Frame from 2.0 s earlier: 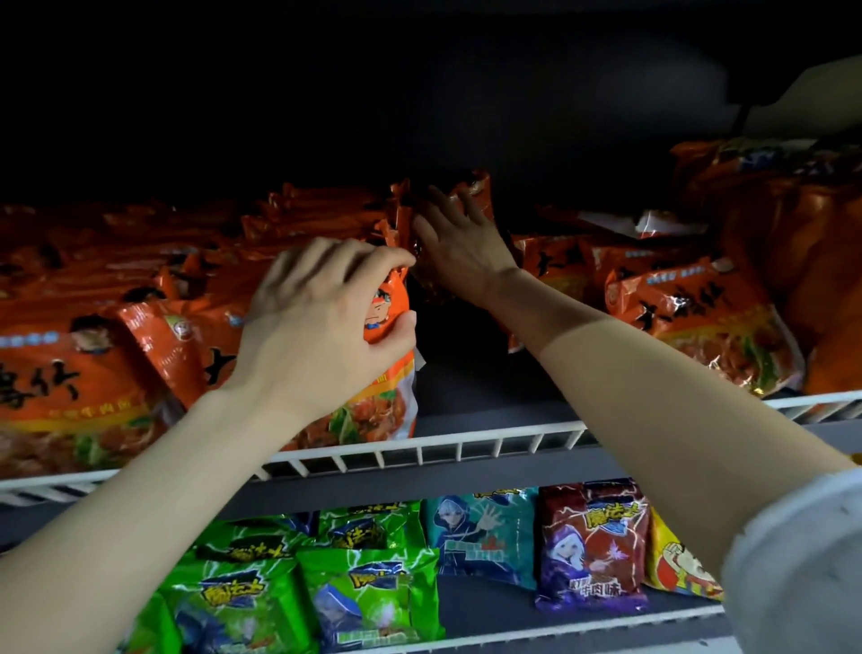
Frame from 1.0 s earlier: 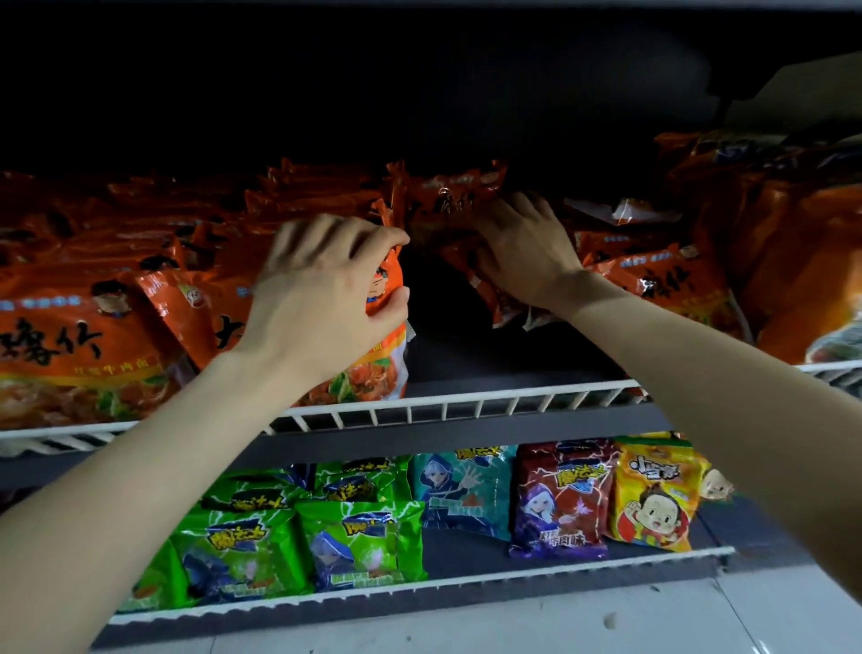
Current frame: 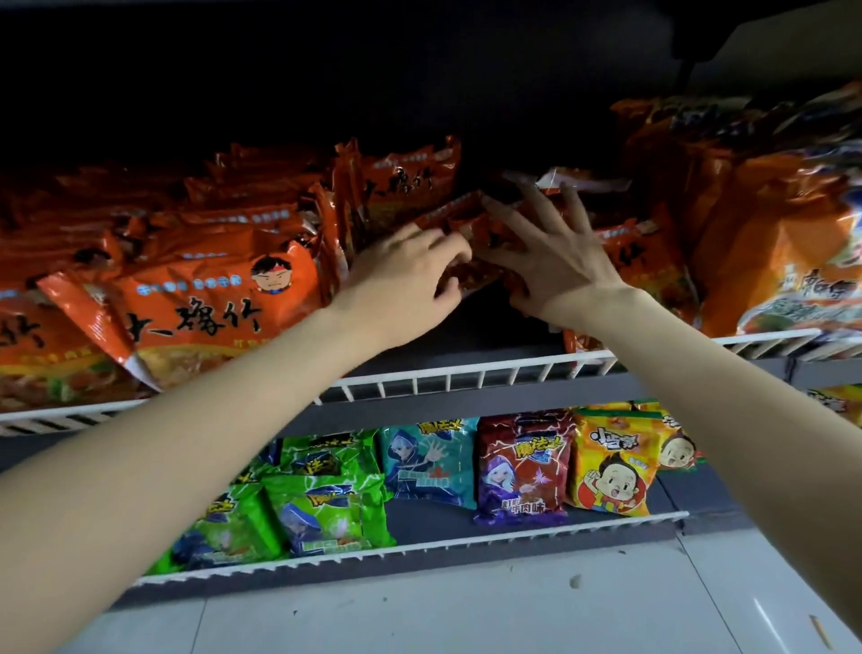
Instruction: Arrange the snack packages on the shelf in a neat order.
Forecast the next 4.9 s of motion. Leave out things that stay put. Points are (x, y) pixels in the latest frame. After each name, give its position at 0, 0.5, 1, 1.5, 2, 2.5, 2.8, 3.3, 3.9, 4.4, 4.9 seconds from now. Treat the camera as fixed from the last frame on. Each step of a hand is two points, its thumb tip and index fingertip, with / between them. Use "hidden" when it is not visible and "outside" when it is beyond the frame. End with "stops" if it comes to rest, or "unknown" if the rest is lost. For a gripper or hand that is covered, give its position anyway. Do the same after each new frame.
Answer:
orange noodle packet: (461, 243) (460, 215) (427, 200) (415, 202) (404, 209) (409, 211) (409, 211) hidden hidden hidden hidden
orange noodle packet: (519, 243) (519, 243) (519, 243) (519, 243) (519, 243) (519, 233) (509, 236) (439, 216) (419, 198) (417, 206) (416, 210)
orange noodle packet: (576, 183) (576, 183) (576, 183) (576, 183) (576, 183) (576, 183) (576, 183) (576, 183) (576, 183) (576, 183) (534, 203)
orange noodle packet: (633, 276) (633, 276) (633, 276) (633, 276) (633, 276) (609, 289) (608, 281) (616, 288) stops
left hand: (458, 268)/(464, 245) (433, 249)/(404, 160) (401, 233)/(379, 142) (370, 217)/(379, 155) (429, 247)/(427, 182) (531, 241)/(481, 198) (481, 248)/(443, 174) (390, 237)/(366, 148) (399, 237)/(361, 165) (405, 227)/(414, 160) (410, 250)/(429, 170)
right hand: (501, 290)/(470, 242) (500, 263)/(498, 222) (523, 268)/(519, 228) (500, 269)/(508, 239) (492, 268)/(503, 247) (529, 298)/(568, 235) (551, 300)/(571, 229) (446, 275)/(473, 174) (411, 242)/(460, 166) (432, 274)/(442, 198) (496, 205)/(495, 173)

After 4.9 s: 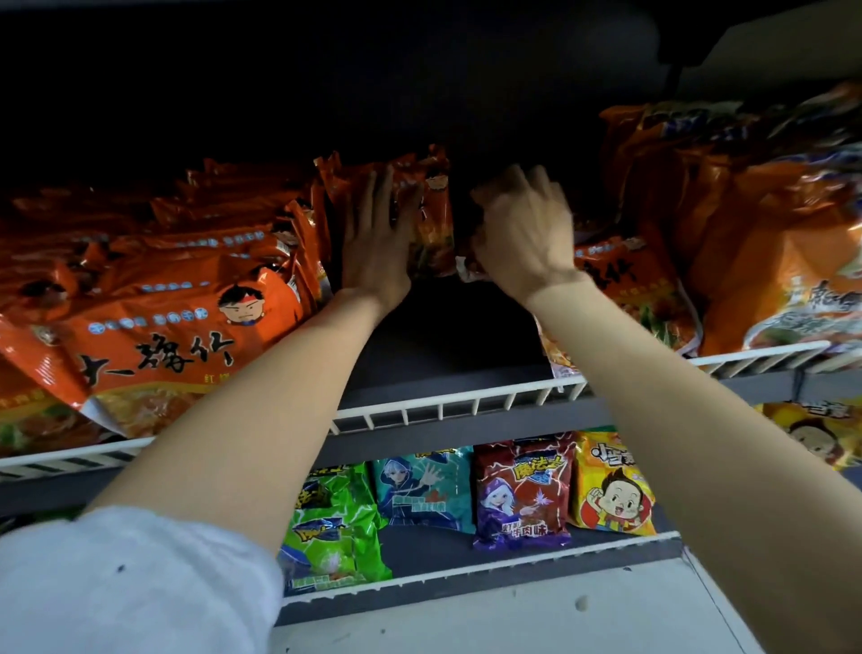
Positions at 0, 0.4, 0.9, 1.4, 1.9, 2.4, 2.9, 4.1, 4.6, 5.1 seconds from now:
orange noodle packet: (525, 216) (546, 213) (427, 202) (422, 218) (397, 228) (402, 239) (400, 238) hidden hidden hidden
orange noodle packet: (622, 299) (622, 299) (622, 299) (622, 299) (622, 299) (600, 306) (558, 289) (400, 251) (391, 248) hidden
orange noodle packet: hidden hidden hidden hidden hidden hidden hidden (571, 286) (549, 276) (395, 272)
left hand: (397, 266)/(415, 182) (491, 231)/(480, 197) (410, 237)/(355, 191) (393, 244)/(352, 146) (400, 250)/(419, 182) (469, 271)/(458, 211) (498, 316)/(489, 211) (417, 292)/(421, 224) (512, 317)/(473, 225) (405, 327)/(430, 233)
right hand: (485, 218)/(483, 185) (551, 208)/(562, 197) (455, 251)/(456, 217) (454, 234)/(503, 151) (446, 231)/(456, 171) (514, 303)/(538, 241) (591, 306)/(621, 243) (589, 289)/(624, 258) (580, 319)/(626, 225) (454, 284)/(454, 208)

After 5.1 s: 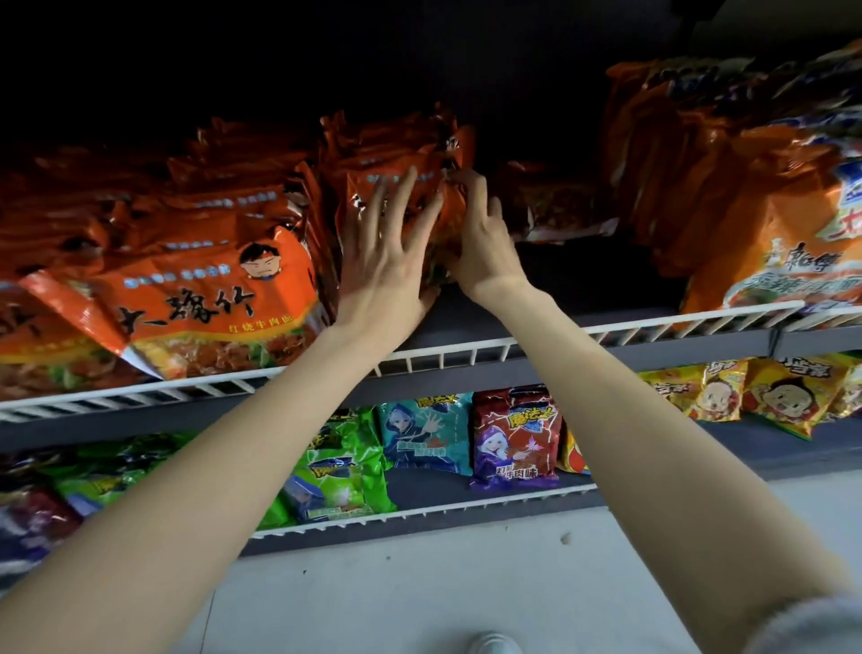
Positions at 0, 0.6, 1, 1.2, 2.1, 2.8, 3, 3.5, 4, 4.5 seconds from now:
orange noodle packet: (400, 232) (407, 226) (405, 223) (405, 223) (387, 181) hidden hidden hidden hidden hidden
orange noodle packet: (559, 206) (553, 223) (540, 248) (539, 252) (447, 241) (407, 233) (406, 234) (406, 231) (385, 233) hidden
orange noodle packet: hidden (501, 197) (501, 197) (501, 197) hidden (510, 209) (546, 231) (563, 250) (495, 259) (425, 252)
left hand: (409, 285)/(433, 194) (418, 279)/(442, 202) (422, 278)/(440, 203) (424, 278)/(440, 204) (421, 249)/(401, 187) (411, 281)/(451, 201) (413, 283)/(451, 202) (419, 276)/(449, 203) (455, 247)/(416, 205) (415, 263)/(413, 174)
right hand: (456, 244)/(457, 169) (519, 291)/(524, 233) (497, 260)/(542, 198) (517, 254)/(570, 182) (436, 271)/(497, 163) (492, 252)/(489, 209) (534, 265)/(537, 235) (541, 271)/(584, 209) (475, 305)/(571, 169) (445, 240)/(478, 195)

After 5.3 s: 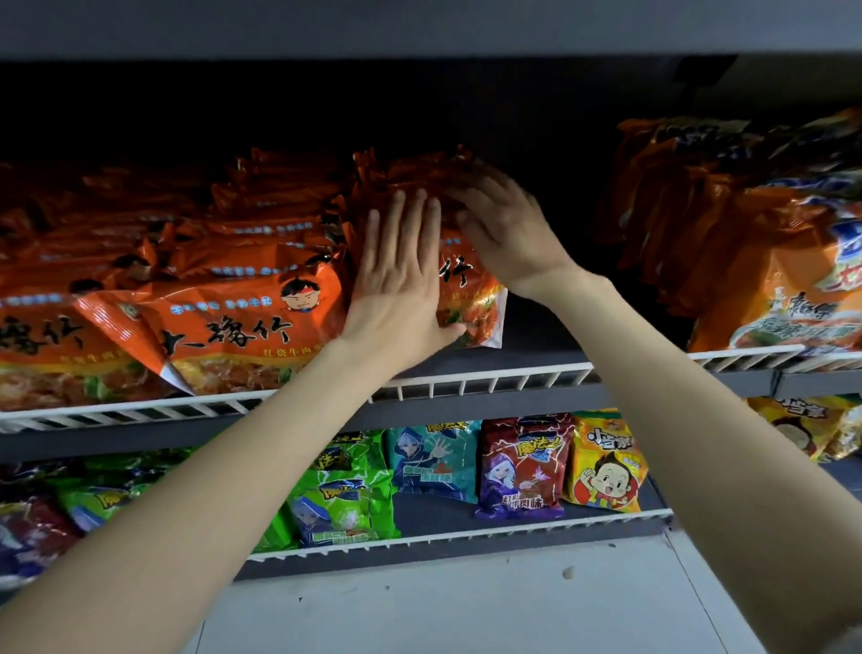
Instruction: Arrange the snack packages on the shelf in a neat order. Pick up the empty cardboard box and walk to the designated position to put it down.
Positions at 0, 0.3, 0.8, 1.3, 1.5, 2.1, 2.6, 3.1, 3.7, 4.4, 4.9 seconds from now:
orange noodle packet: (442, 279) (448, 278) (441, 294) (435, 296) (442, 285) (440, 285) (441, 281) (433, 290) (439, 287) stops
left hand: (464, 323)/(429, 199) (484, 312)/(446, 193) (363, 309)/(357, 243) (330, 293)/(316, 232) (334, 292)/(317, 223) (332, 296)/(302, 218) (337, 299)/(296, 212) (207, 280)/(198, 237) (199, 356)/(72, 312) outside outside
right hand: (459, 210)/(448, 191) (466, 210)/(460, 200) (424, 312)/(428, 240) (391, 323)/(397, 241) (405, 316)/(408, 233) (392, 333)/(401, 227) (407, 336)/(394, 231) (391, 283)/(399, 258) (276, 358)/(290, 257) outside outside

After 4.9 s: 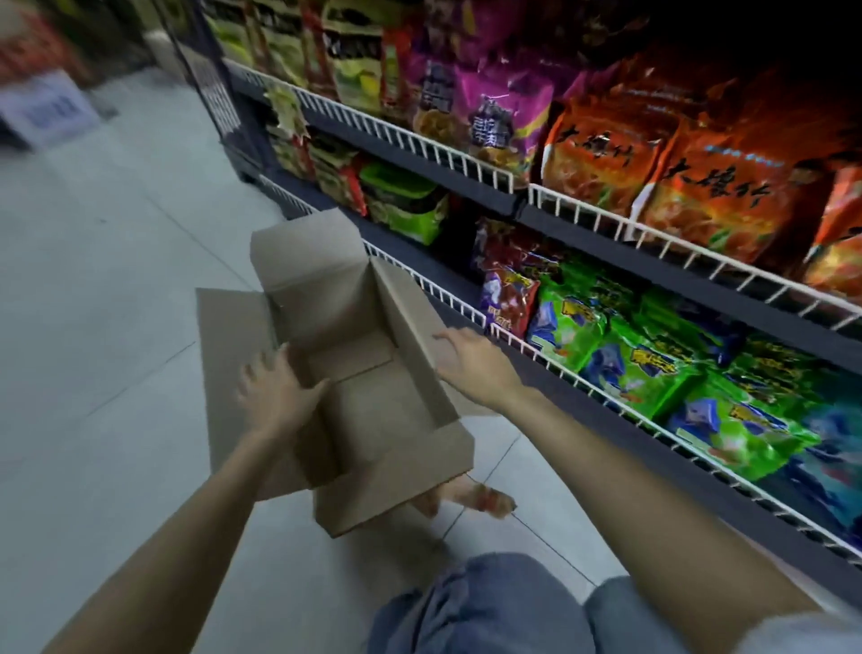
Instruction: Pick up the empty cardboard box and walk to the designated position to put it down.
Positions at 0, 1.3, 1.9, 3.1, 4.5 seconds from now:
empty cardboard box: (353, 378) (391, 316) outside hidden hidden
left hand: (326, 379)/(281, 347) (264, 324)/(257, 304) (510, 611)/(454, 482) unknown
right hand: (432, 363)/(434, 330) (579, 384)/(613, 380) unknown

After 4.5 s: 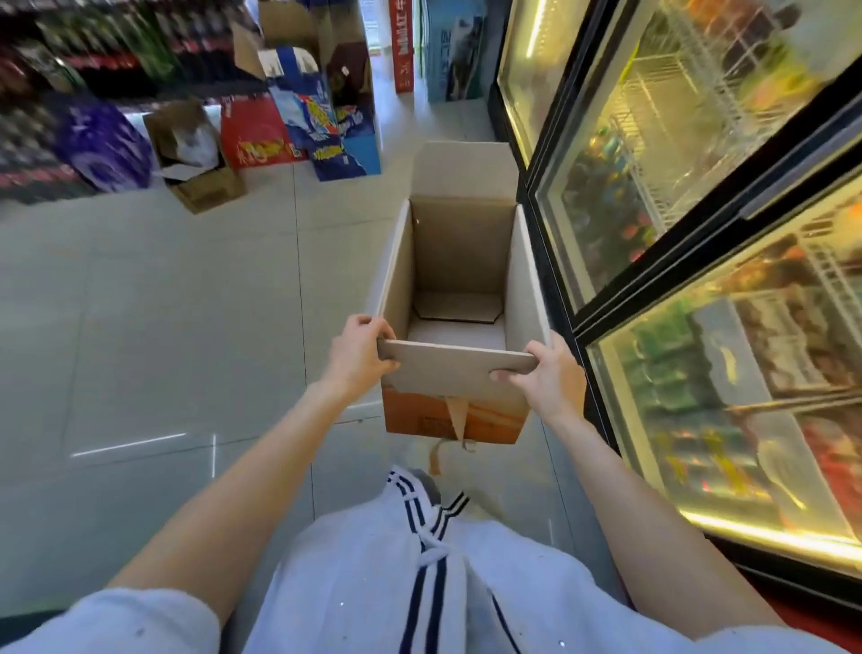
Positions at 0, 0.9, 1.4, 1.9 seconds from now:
empty cardboard box: (461, 297) outside (429, 34) (424, 95)
left hand: (395, 363)/(391, 339) (358, 5)/outside (379, 67)/(380, 60) (393, 95)/(392, 84)
right hand: (489, 375)/(524, 373) (450, 25)/(462, 34) (439, 81)/(445, 83) (432, 136)/(439, 135)

